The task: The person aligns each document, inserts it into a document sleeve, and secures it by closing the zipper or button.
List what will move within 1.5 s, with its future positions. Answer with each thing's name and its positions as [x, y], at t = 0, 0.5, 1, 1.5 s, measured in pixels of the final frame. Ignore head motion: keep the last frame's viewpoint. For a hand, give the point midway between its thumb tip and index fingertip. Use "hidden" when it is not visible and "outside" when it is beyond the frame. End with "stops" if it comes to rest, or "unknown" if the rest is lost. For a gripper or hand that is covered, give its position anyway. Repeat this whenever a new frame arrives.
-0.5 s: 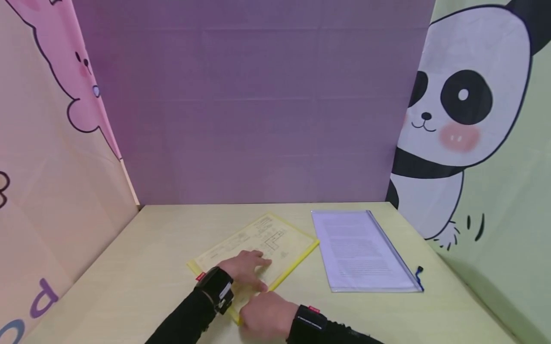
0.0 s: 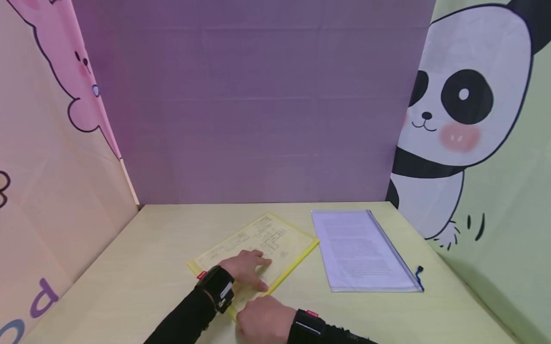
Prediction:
right hand: [246, 340] [250, 323] [251, 319] [285, 289]

